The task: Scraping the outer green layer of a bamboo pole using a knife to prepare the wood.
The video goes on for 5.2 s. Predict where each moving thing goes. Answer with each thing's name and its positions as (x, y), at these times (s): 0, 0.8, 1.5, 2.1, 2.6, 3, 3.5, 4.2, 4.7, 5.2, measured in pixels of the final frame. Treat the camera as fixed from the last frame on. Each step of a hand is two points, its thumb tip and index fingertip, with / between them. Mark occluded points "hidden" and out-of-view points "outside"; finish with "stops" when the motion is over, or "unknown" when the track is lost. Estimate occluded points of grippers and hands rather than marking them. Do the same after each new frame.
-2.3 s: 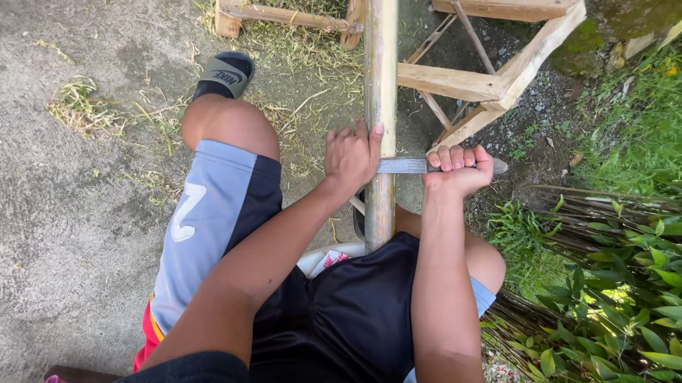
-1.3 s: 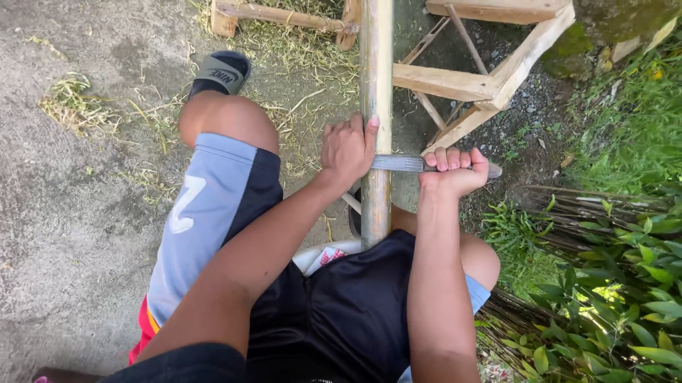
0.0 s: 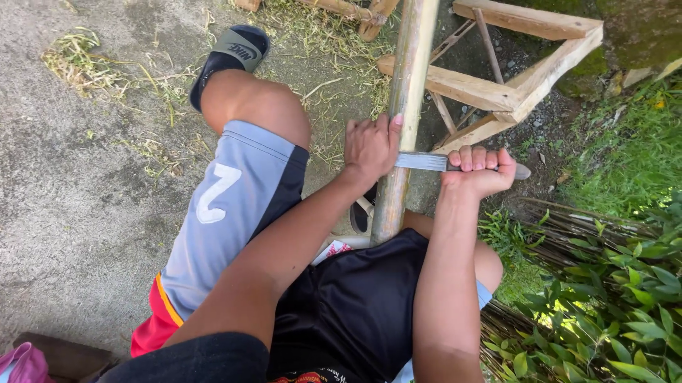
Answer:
knife with dark handle: (444, 163) (441, 152) (445, 160) (443, 154) (443, 156) (444, 156) (444, 155) (448, 176) stops
left hand: (398, 118)/(389, 131) (401, 110)/(389, 129) (401, 118)/(388, 124) (397, 113)/(387, 125) (402, 115)/(389, 126) (401, 113)/(389, 127) (400, 110)/(392, 113) (406, 125)/(392, 135) stops
right hand: (507, 150)/(493, 166) (504, 149)/(488, 168) (506, 148)/(492, 166) (504, 139)/(491, 157) (502, 145)/(490, 162) (503, 144)/(491, 161) (510, 145)/(494, 163) (507, 169)/(494, 185) (506, 168)/(496, 184) (508, 160)/(497, 176)

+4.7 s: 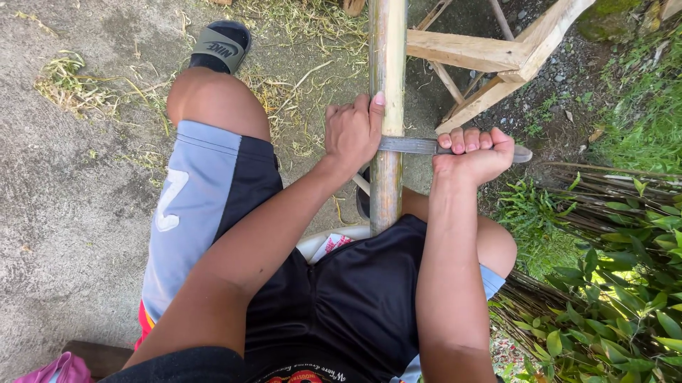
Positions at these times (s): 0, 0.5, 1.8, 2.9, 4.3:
left hand: (379, 98)/(371, 114) (374, 98)/(371, 113) (409, 86)/(380, 81) (388, 85)/(365, 66) (383, 92)/(360, 72)
right hand: (499, 131)/(489, 150) (500, 122)/(489, 141) (518, 129)/(497, 154) (515, 128)/(501, 149) (509, 137)/(494, 154)

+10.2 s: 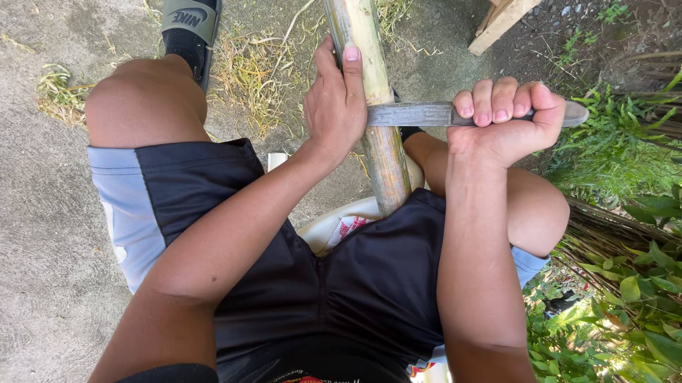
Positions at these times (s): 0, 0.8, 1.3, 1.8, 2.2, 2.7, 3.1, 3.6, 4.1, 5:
knife with dark handle: (451, 114) (450, 116) (451, 112) (445, 114) (448, 114) (450, 113) (447, 110) (447, 111) (439, 108) (433, 91)
left hand: (351, 52)/(330, 36) (352, 53)/(329, 38) (351, 59)/(331, 42) (349, 58)/(331, 38) (351, 55)/(330, 37) (353, 56)/(332, 44) (347, 60)/(334, 49) (339, 63)/(340, 45) (342, 60)/(343, 52) (336, 49)/(343, 52)
right hand: (546, 87)/(524, 115) (542, 88)/(523, 116) (540, 81)/(523, 111) (540, 84)/(519, 115) (538, 85)/(520, 114) (535, 82)/(521, 110) (529, 76)/(511, 105) (543, 81)/(518, 113) (536, 76)/(511, 107) (525, 55)/(503, 89)

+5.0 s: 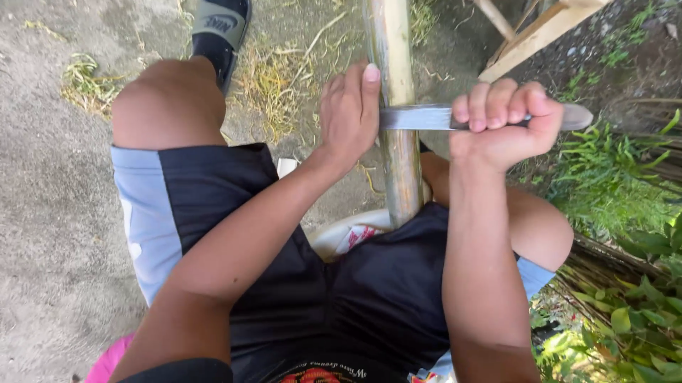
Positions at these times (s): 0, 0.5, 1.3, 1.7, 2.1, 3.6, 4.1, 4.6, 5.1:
knife with dark handle: (450, 118) (451, 132) (450, 122) (450, 124) (449, 117) hidden hidden hidden (618, 113)
bamboo pole: (391, 53) (391, 53) (391, 53) (391, 53) (391, 53) (391, 53) (391, 53) (391, 53) outside
left hand: (364, 73)/(367, 76) (368, 77)/(368, 67) (365, 76)/(369, 74) (373, 77)/(369, 64) (367, 77)/(362, 45) unknown
right hand: (537, 93)/(515, 122) (540, 112)/(517, 138) (539, 101)/(514, 127) (542, 100)/(517, 126) (543, 89)/(517, 116) unknown

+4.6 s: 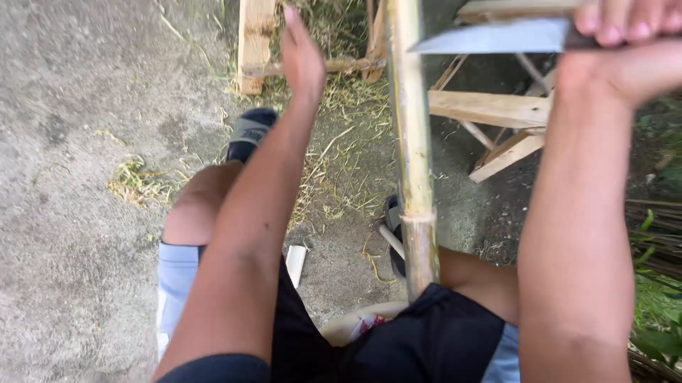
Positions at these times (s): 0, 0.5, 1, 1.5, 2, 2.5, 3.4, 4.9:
knife with dark handle: hidden (553, 206) (532, 157) (480, 235) (434, 290) (441, 240) (430, 222) (428, 155)
bamboo pole: (411, 106) (390, 105) (381, 120) stops
left hand: (298, 16)/(308, 34) (419, 154)/(402, 143) (401, 164)/(378, 155) (384, 228)/(375, 176) (364, 254)/(368, 223) (385, 216)/(356, 180) (368, 186)/(352, 161) (352, 74)/(359, 81)

